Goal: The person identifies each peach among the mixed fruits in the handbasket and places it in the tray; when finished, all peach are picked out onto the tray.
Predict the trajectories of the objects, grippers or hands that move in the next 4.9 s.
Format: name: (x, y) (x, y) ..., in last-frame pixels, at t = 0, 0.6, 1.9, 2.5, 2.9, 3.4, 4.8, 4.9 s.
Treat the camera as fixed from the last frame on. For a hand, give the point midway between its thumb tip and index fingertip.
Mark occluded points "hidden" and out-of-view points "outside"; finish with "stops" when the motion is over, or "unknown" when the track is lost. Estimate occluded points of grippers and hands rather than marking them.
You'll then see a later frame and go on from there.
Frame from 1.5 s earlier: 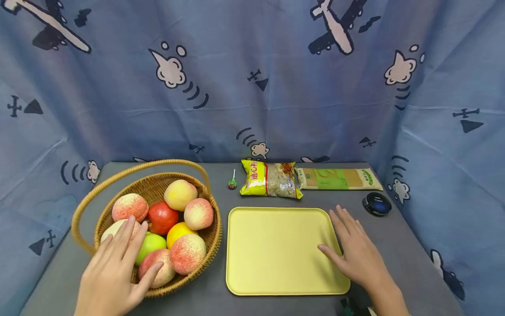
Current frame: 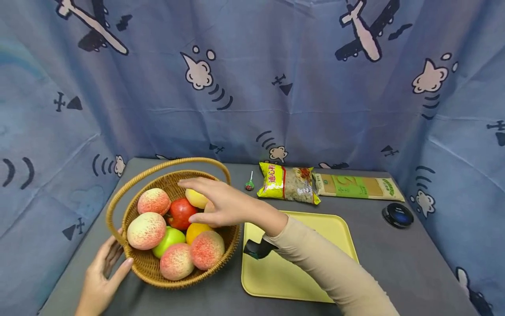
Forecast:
pink speckled peach: (154, 202) (154, 202) (153, 198) (151, 199) (150, 190) (158, 198) (271, 210) (270, 212)
right hand: (193, 201) (164, 193) (162, 198) (161, 199) (161, 191) (172, 195) (283, 210) (282, 212)

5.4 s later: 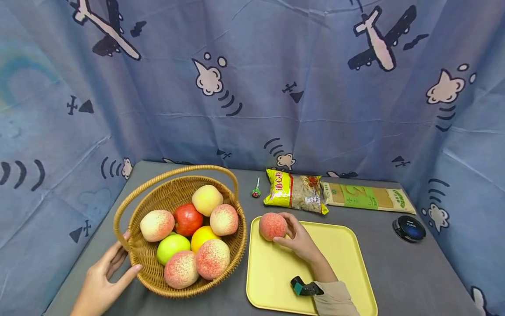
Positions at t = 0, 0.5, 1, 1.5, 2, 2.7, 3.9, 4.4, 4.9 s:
pink speckled peach: (212, 259) (212, 259) (212, 259) (212, 259) (212, 259) (212, 259) (214, 258) (214, 246) (249, 226)
right hand: (283, 225) (284, 228) (289, 225) (291, 218) (272, 217) (219, 240) (218, 256) (221, 242) (260, 222)

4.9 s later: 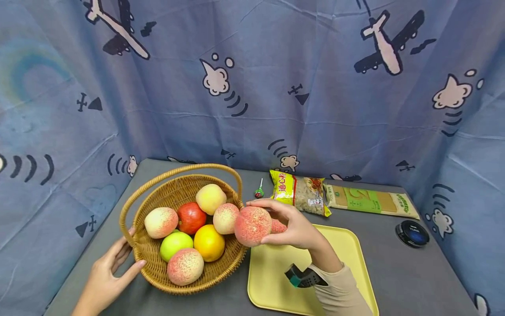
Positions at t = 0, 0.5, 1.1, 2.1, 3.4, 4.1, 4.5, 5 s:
pink speckled peach: (252, 226) (301, 223) (313, 230) (309, 232) stops
right hand: (264, 222) (313, 219) (326, 226) (321, 229) (283, 220) (208, 198) (177, 194) (170, 206)

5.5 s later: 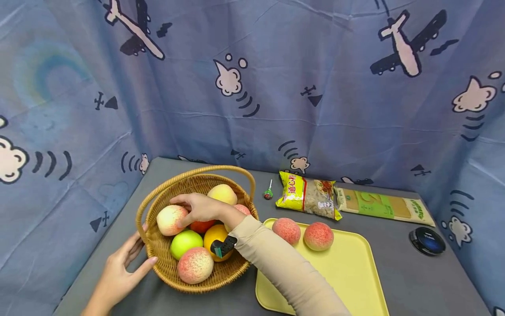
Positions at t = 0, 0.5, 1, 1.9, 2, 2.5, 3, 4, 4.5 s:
pink and cream speckled peach: (173, 219) (170, 223) (170, 222) (174, 210) (178, 210) (213, 215) (272, 223) (356, 240) (356, 244)
right hand: (181, 213) (180, 219) (178, 220) (179, 208) (182, 208) (217, 213) (277, 221) (363, 234) (362, 235)

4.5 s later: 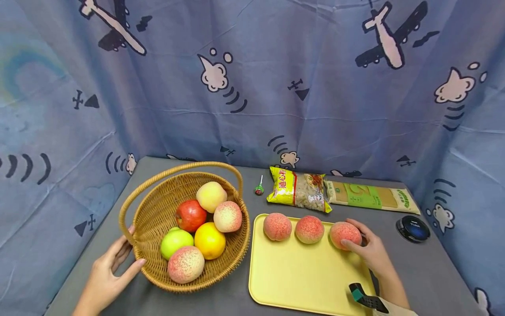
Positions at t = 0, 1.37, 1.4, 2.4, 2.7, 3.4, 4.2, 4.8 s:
pink speckled peach: (186, 264) (186, 264) (186, 264) (186, 264) (186, 264) (185, 265) (189, 250) (227, 233)
right hand: (351, 227) (323, 222) (320, 223) (204, 247) (192, 252) (191, 263) (196, 248) (237, 231)

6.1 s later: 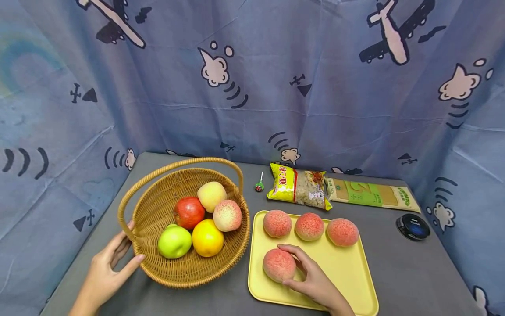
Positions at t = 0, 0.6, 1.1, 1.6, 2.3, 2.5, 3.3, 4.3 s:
right hand: (288, 261) (292, 259) (280, 237) (243, 214) (227, 207) (227, 207) (231, 209) (232, 212)

